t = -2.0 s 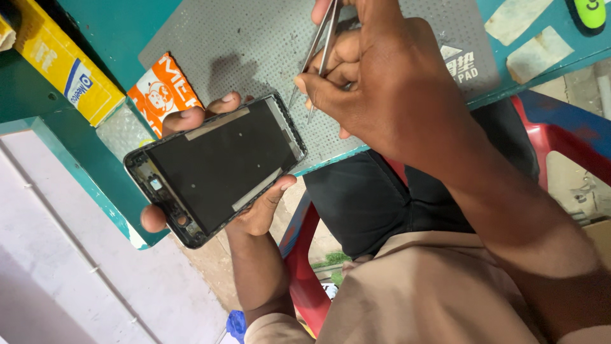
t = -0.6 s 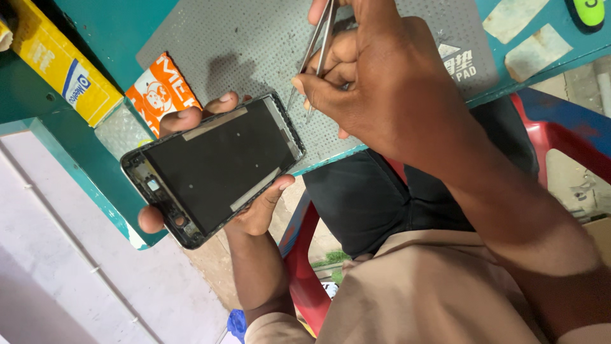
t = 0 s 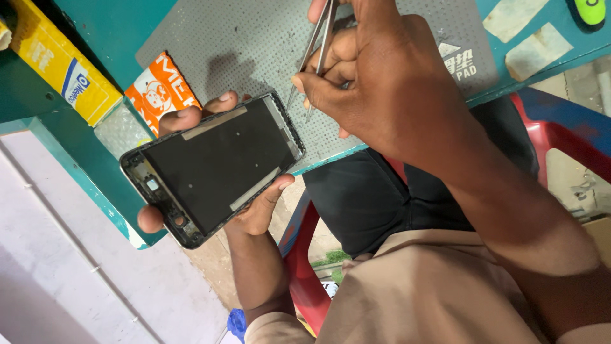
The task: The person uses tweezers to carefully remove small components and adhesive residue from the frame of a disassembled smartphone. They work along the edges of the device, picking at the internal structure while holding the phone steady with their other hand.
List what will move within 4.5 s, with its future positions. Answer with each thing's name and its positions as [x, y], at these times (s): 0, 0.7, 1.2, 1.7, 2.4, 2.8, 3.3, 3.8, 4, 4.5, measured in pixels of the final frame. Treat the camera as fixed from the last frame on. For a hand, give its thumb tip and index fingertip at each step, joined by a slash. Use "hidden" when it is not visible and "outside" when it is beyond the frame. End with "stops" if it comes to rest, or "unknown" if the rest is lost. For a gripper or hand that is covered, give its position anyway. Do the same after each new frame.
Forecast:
metal tweezers: [320, 45] [321, 46] [320, 45] [320, 46] [317, 46] [318, 35] stops
left hand: [295, 182]/[198, 124] [296, 185]/[200, 123] [297, 177]/[203, 121] [297, 180]/[199, 122] [172, 239]/[189, 129] [259, 211]/[194, 127] [262, 215]/[196, 127] [288, 194]/[200, 128] stops
right hand: [301, 76]/[318, 1] [301, 76]/[327, 13] [302, 74]/[325, 11] [300, 75]/[326, 11] [299, 83]/[318, 16] [294, 80]/[318, 3] [297, 84]/[318, 11] stops

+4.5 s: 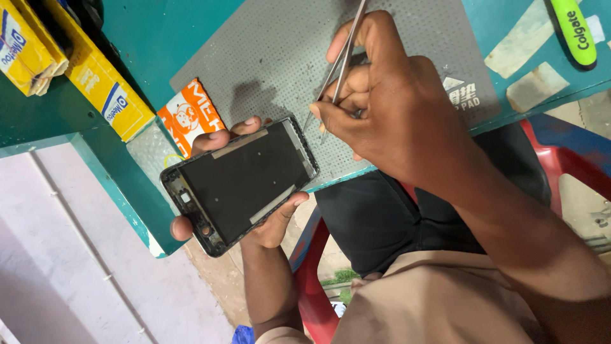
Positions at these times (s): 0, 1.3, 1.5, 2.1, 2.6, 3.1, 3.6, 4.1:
left hand: [302, 207]/[228, 143] [285, 216]/[224, 144] [300, 205]/[225, 144] [174, 238]/[219, 153] [181, 238]/[221, 152] [182, 237]/[222, 154] [221, 234]/[222, 146] [197, 236]/[223, 149]
right hand: [317, 106]/[340, 51] [315, 105]/[336, 45] [315, 105]/[338, 46] [315, 102]/[338, 43] [315, 102]/[340, 45] [315, 103]/[338, 43] [316, 102]/[337, 35] [317, 96]/[346, 16]

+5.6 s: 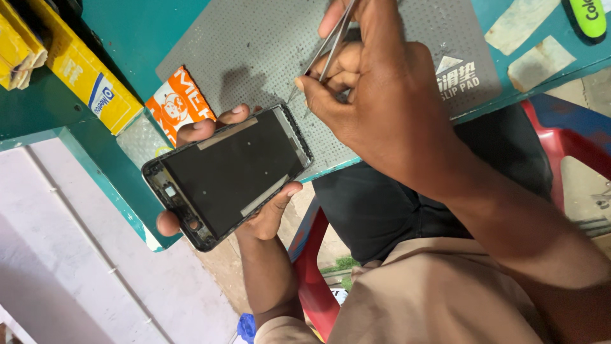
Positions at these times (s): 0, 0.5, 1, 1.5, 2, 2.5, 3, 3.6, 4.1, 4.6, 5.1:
left hand: [296, 202]/[216, 139] [281, 214]/[212, 135] [300, 198]/[216, 136] [294, 204]/[215, 136] [300, 196]/[214, 137] [299, 199]/[215, 137] [300, 196]/[214, 137] [301, 195]/[214, 136] [296, 199]/[215, 136] [300, 194]/[215, 136] [301, 194]/[214, 137]
right hand: [302, 78]/[337, 23] [306, 82]/[335, 21] [309, 79]/[336, 21] [305, 80]/[338, 23] [303, 79]/[339, 19] [307, 83]/[336, 20] [306, 81]/[334, 21] [303, 81]/[336, 25] [303, 81]/[332, 31] [305, 80]/[331, 30] [303, 82]/[333, 39]

